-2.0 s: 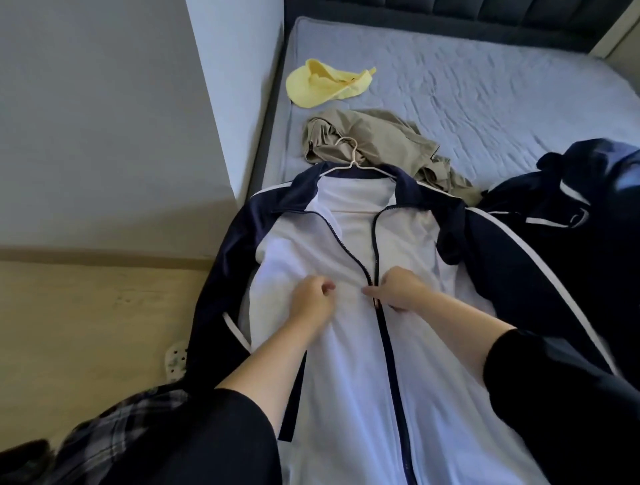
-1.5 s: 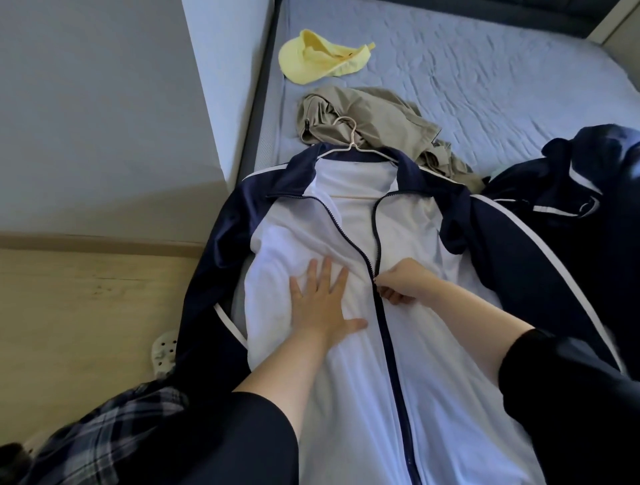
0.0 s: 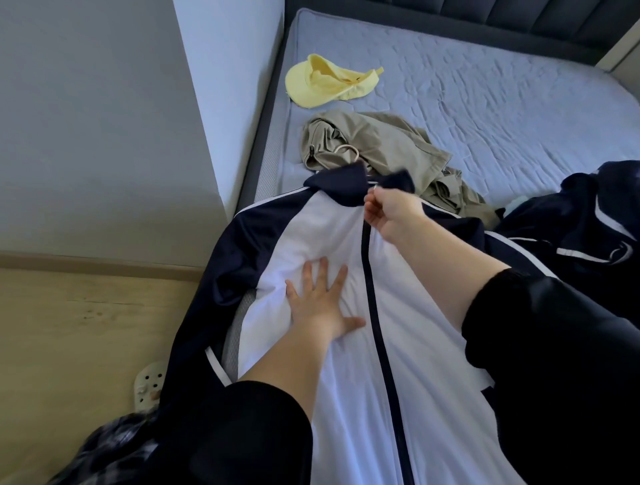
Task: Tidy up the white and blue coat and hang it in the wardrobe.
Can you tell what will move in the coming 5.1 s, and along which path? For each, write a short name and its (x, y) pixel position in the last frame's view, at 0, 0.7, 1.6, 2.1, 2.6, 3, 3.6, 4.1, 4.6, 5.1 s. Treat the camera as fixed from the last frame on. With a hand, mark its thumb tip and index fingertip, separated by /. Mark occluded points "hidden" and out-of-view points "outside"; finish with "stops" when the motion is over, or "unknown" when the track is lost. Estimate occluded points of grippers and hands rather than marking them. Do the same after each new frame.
white and navy zip jacket: (372, 325) (371, 325) (368, 327) (344, 342) hidden hidden hidden hidden hidden hidden
pale wire hanger: (355, 163) (355, 163) (338, 159) (261, 90) hidden hidden hidden hidden hidden hidden
left hand: (364, 317)/(342, 261) (363, 317)/(341, 264) (304, 256)/(315, 244) (208, 163)/(200, 168) unknown
right hand: (372, 190)/(370, 190) (396, 159)/(385, 167) (421, 182)/(420, 208) (431, 103)/(459, 130) unknown

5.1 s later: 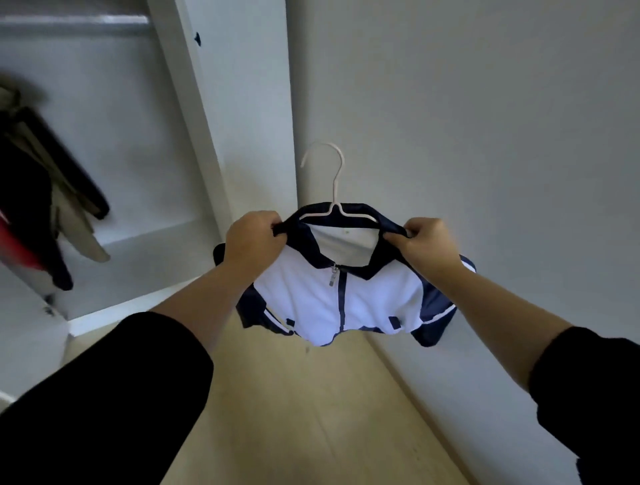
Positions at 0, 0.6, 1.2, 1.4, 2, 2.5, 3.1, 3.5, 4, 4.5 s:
white and navy zip jacket: (342, 285) (229, 299) (164, 293) (163, 272) (160, 210) (136, 176) (139, 184) (126, 188) (100, 169) (100, 169)
pale wire hanger: (336, 203) (53, 139) outside outside (0, 59) outside outside outside outside hidden
left hand: (279, 229)/(279, 234) (34, 164)/(44, 150) outside outside outside outside outside/(2, 93) outside/(8, 100) (32, 101)/(31, 78) (122, 124)/(129, 92)
right hand: (388, 235)/(419, 243) (123, 155)/(146, 153) (40, 134)/(53, 130) (44, 120)/(66, 138) (23, 85)/(16, 86) (13, 62)/(8, 58) (17, 76)/(15, 75) (24, 95)/(26, 98) (64, 103)/(72, 90) (150, 126)/(165, 104)

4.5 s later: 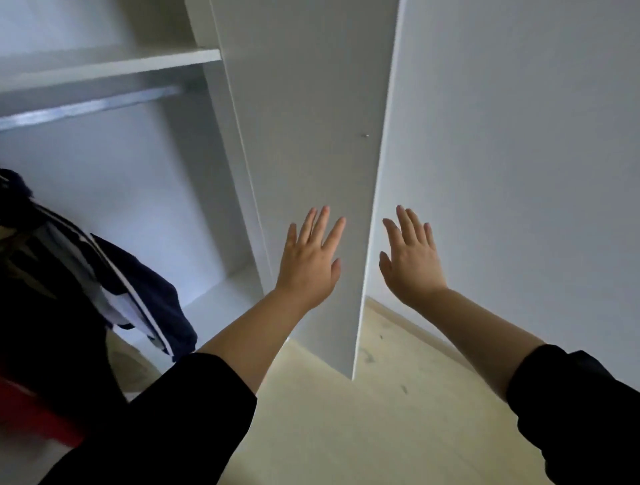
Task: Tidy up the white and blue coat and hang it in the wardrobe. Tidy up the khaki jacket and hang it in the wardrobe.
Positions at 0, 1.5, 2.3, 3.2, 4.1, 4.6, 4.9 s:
left hand: (337, 255)/(338, 214) outside outside outside outside outside outside
right hand: (382, 250)/(387, 219) outside outside outside outside outside outside

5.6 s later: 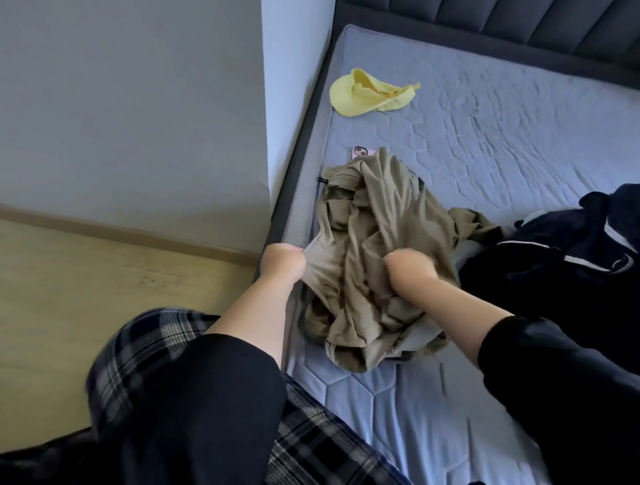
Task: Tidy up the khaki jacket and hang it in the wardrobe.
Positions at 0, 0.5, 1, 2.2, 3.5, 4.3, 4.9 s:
khaki hooded jacket: (380, 255) (397, 253) (386, 250) (382, 249) (380, 240) (382, 239) (377, 242)
left hand: (293, 259)/(300, 247) (304, 249)/(310, 237) (264, 238)/(270, 226) (293, 224)/(290, 232) (290, 202)/(294, 208) (204, 215)/(213, 220) (288, 251)/(268, 201)
right hand: (400, 265)/(393, 269) (338, 290)/(342, 252) (409, 250)/(386, 256) (385, 236)/(381, 239) (326, 271)/(357, 278) (451, 173)/(449, 189) (387, 250)/(429, 240)

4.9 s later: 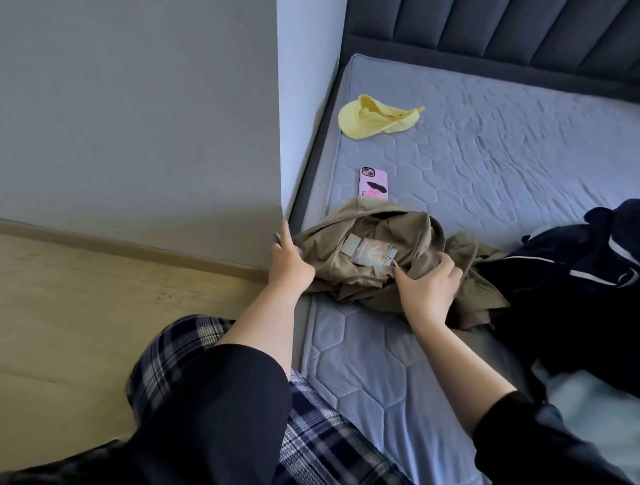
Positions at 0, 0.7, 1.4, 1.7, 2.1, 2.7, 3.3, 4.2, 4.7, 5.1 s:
khaki hooded jacket: (385, 258) (277, 199) hidden hidden hidden hidden outside outside outside outside
left hand: (300, 268)/(281, 221) (233, 185)/(222, 140) unknown
right hand: (395, 266)/(436, 256) (281, 162)/(270, 173) unknown

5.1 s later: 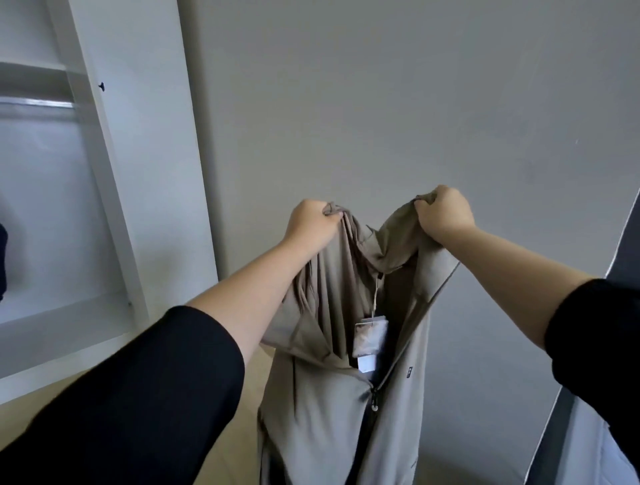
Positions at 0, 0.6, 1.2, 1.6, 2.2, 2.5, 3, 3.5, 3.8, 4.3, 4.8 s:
khaki hooded jacket: (355, 350) (333, 353) (357, 358) (361, 347) (448, 291) outside hidden outside outside outside outside
left hand: (336, 212)/(331, 227) (325, 212)/(331, 220) (261, 248)/(267, 251) (294, 247)/(305, 252) (383, 111)/(377, 102) outside outside outside outside outside outside
right hand: (422, 197)/(426, 206) (396, 239)/(394, 232) (443, 234)/(441, 236) (451, 238)/(440, 251) outside unknown

